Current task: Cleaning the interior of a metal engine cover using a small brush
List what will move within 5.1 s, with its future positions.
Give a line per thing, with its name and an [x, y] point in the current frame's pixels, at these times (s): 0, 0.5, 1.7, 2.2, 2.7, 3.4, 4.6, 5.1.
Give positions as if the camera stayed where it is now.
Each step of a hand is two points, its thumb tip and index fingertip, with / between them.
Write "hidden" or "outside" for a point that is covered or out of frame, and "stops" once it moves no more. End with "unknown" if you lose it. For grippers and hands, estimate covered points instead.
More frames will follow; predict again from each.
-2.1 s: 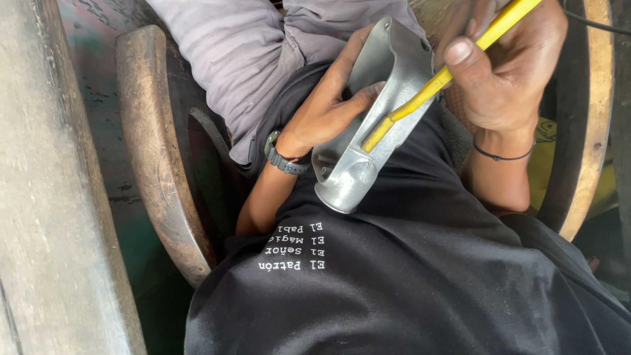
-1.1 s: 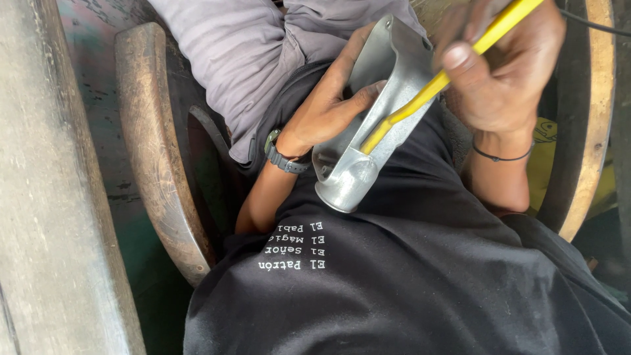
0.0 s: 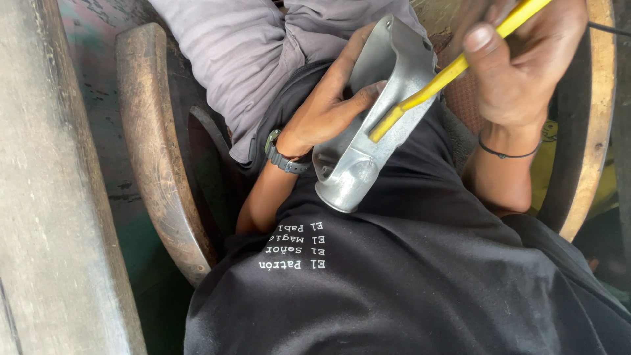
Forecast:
small yellow brush: [457, 67] [459, 66] [449, 69] [456, 65] [450, 67] [452, 65] [443, 68] [444, 69]
right hand: [467, 24]/[485, 41] [470, 22]/[490, 38] [455, 28]/[471, 34] [469, 17]/[488, 44] [461, 24]/[471, 35] [472, 13]/[481, 33] [457, 21]/[459, 34] [460, 19]/[465, 36]

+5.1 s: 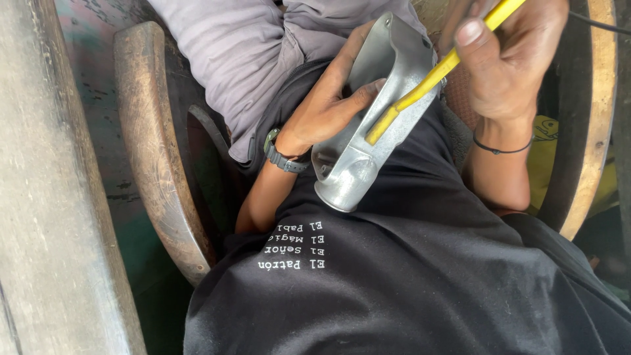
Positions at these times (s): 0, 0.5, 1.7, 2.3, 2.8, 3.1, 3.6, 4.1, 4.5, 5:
small yellow brush: [444, 68] [443, 67] [438, 77] [446, 70] [439, 73] [456, 63] [443, 75] [448, 65] [433, 82] [469, 61]
right hand: [459, 18]/[464, 35] [456, 19]/[461, 32] [443, 37]/[452, 42] [459, 21]/[469, 35] [446, 33]/[454, 38] [488, 3]/[503, 7] [447, 47]/[457, 40] [468, 14]/[477, 27] [421, 70]/[442, 49] [523, 0]/outside

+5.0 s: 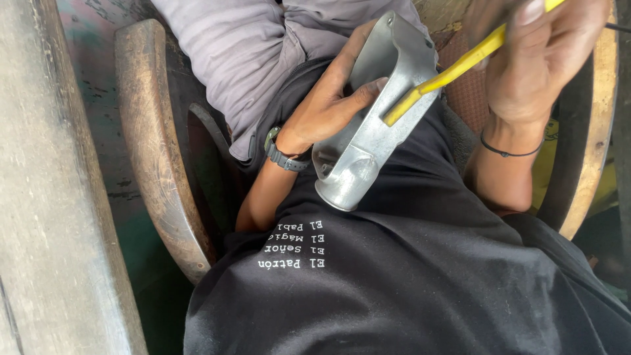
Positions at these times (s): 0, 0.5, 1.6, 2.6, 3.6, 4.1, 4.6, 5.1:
small yellow brush: [470, 61] [467, 76] [482, 59] [464, 66] [457, 67] [469, 59] [484, 51] [482, 57]
right hand: [525, 0]/outside [450, 76]/[463, 61] [452, 54]/[499, 31] [429, 73]/[470, 48] [427, 71]/[461, 46] [453, 50]/[483, 34] [479, 32]/[506, 26] [469, 42]/[497, 26]

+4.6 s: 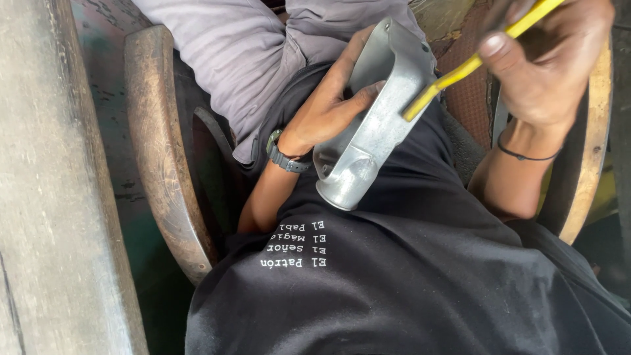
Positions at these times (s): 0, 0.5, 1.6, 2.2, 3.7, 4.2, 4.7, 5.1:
small yellow brush: [481, 58] [479, 64] [468, 73] [483, 64] [453, 73] [451, 72] [443, 76] [459, 66]
right hand: [475, 39]/[502, 35] [467, 49]/[493, 35] [444, 78]/[466, 60] [472, 53]/[497, 34] [426, 81]/[449, 57] [426, 78]/[451, 51] [418, 84]/[445, 55] [437, 65]/[460, 47]

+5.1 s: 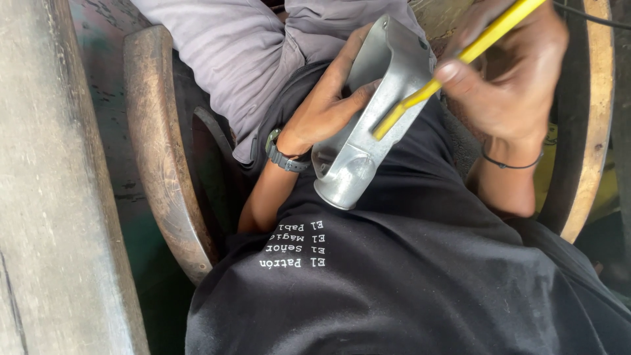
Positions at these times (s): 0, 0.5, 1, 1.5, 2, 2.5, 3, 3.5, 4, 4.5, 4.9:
small yellow brush: [456, 67] [451, 69] [448, 70] [442, 72] [445, 69] [443, 69] [442, 70] [441, 68] [443, 67] [441, 68] [446, 65]
right hand: [434, 65]/[457, 48] [429, 71]/[448, 52] [426, 73]/[447, 50] [421, 77]/[442, 51] [426, 72]/[444, 50] [424, 71]/[444, 47] [421, 73]/[440, 50] [424, 69]/[444, 47] [426, 68]/[444, 49] [424, 68]/[439, 52] [434, 55]/[450, 48]

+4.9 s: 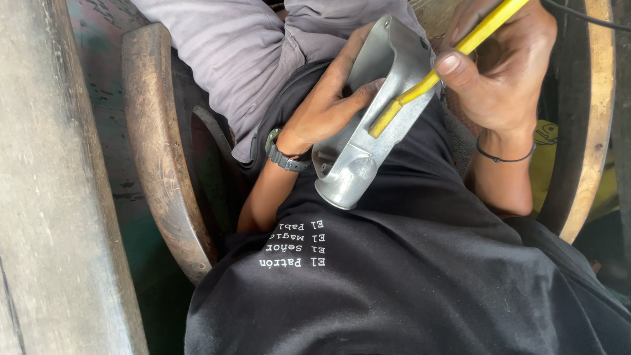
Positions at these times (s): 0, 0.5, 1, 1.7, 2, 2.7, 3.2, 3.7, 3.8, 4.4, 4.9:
small yellow brush: [447, 65] [440, 66] [446, 64] [434, 71] [443, 66] [434, 71] [438, 69] [440, 67] [434, 70] stops
right hand: [435, 55]/[451, 48] [430, 58]/[444, 48] [439, 53]/[452, 45] [415, 72]/[432, 55] [429, 59]/[442, 51] [417, 69]/[433, 54] [423, 63]/[437, 51] [428, 58]/[441, 51] [421, 64]/[435, 52] [420, 64]/[434, 51] [423, 60]/[434, 49]

